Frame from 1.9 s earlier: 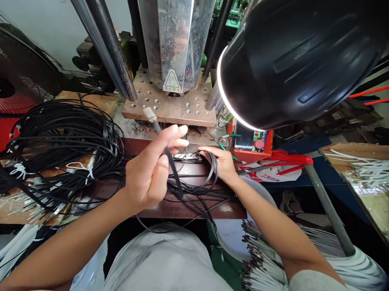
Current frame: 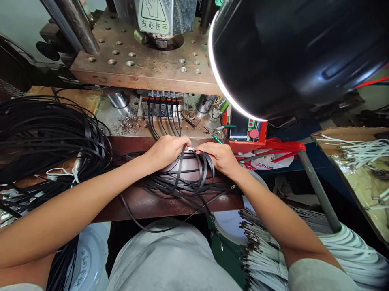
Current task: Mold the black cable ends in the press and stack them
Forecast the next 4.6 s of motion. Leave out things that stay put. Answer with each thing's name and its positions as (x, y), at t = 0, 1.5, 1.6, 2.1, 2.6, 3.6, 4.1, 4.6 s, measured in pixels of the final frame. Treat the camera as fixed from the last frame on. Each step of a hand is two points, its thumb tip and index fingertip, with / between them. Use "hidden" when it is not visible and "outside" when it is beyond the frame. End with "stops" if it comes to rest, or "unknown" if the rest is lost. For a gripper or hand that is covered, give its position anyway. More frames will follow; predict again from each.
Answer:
slotted metal jig bar: (190, 150) (198, 149) (199, 150) (197, 150) (201, 149) (201, 149) (201, 149) (198, 150)
left hand: (184, 146)/(189, 148) (187, 151)/(191, 147) (190, 152)/(192, 150) (192, 152)/(195, 148) (197, 150)/(194, 150) (174, 154)/(179, 144) (160, 161)/(167, 152) (159, 158)/(164, 151)
right hand: (201, 152)/(193, 152) (214, 149)/(206, 141) (214, 149)/(204, 141) (210, 150)/(199, 142) (222, 145)/(217, 137) (241, 164)/(236, 167) (243, 171)/(237, 171) (221, 148)/(214, 143)

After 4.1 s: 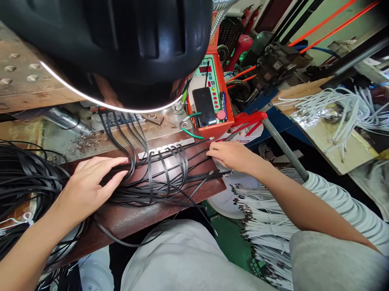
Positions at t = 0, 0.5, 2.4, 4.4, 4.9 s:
bunch of flat black cables: (164, 175) (164, 175) (164, 175) (134, 141) (133, 138)
slotted metal jig bar: (166, 148) (163, 150) (164, 150) (127, 114) hidden
right hand: (216, 155)/(211, 157) (189, 140)/(180, 137) (197, 124)/(193, 122) (136, 94)/(132, 96) unknown

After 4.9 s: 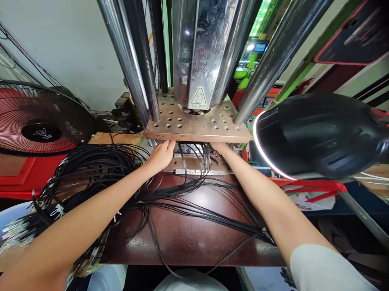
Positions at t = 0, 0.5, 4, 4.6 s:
bunch of flat black cables: (196, 166) (198, 164) (192, 175) (192, 175)
bunch of flat black cables: (207, 213) (207, 213) (207, 213) (228, 219)
left hand: (173, 141)/(175, 144) (185, 159)/(192, 143) (196, 279)/(198, 260) (256, 223)/(251, 222)

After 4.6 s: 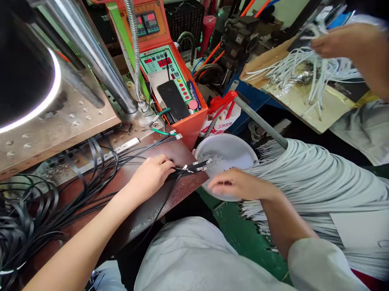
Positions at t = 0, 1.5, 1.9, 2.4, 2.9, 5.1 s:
bunch of flat black cables: (179, 171) (183, 182) (185, 201) (137, 171) (149, 175) (150, 205)
slotted metal jig bar: (111, 155) (111, 155) (109, 158) (142, 167) stops
left hand: (174, 169)/(174, 169) (177, 186)/(173, 186) (182, 210)/(175, 210) (140, 176)/(152, 175) (147, 173)/(160, 176) (138, 193)/(143, 190)
right hand: (213, 187)/(208, 188) (182, 129)/(178, 126) (132, 147)/(129, 144) (166, 154)/(159, 151) (151, 166)/(139, 161) (151, 185)/(133, 184)

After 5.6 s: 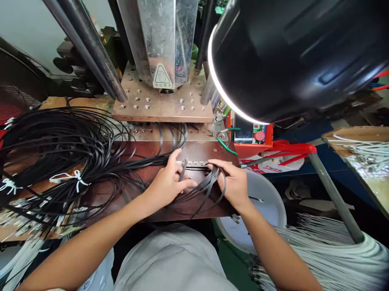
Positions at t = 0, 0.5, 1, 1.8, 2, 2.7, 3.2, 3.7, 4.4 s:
bunch of flat black cables: (201, 184) (198, 180) (192, 178) (198, 181) (198, 181) (196, 181) (195, 181) (201, 181) (197, 181)
left hand: (195, 183)/(186, 156) (186, 163)/(197, 153) (181, 150)/(190, 144) (193, 162)/(198, 162) (193, 163)/(197, 161) (185, 158)/(191, 159) (187, 161)/(190, 161) (189, 161)/(194, 158) (192, 164)/(197, 164)
right hand: (213, 169)/(205, 164) (211, 166)/(203, 161) (209, 166)/(200, 161) (224, 168)/(212, 161) (218, 164)/(209, 160) (215, 167)/(207, 164) (214, 169)/(205, 166) (229, 170)/(214, 160) (221, 169)/(208, 165)

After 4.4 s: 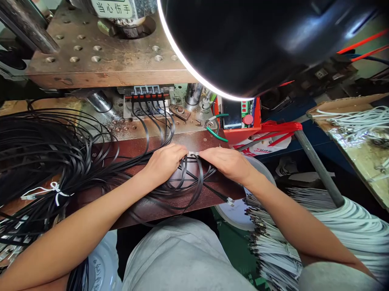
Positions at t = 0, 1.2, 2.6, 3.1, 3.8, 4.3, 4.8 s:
bunch of flat black cables: (155, 128) (155, 128) (155, 128) (155, 128) (168, 137) (172, 137) (190, 172)
slotted metal jig bar: hidden hidden hidden hidden (165, 121) (168, 114) (195, 156)
right hand: (211, 159)/(198, 156) (217, 153)/(208, 151) unknown

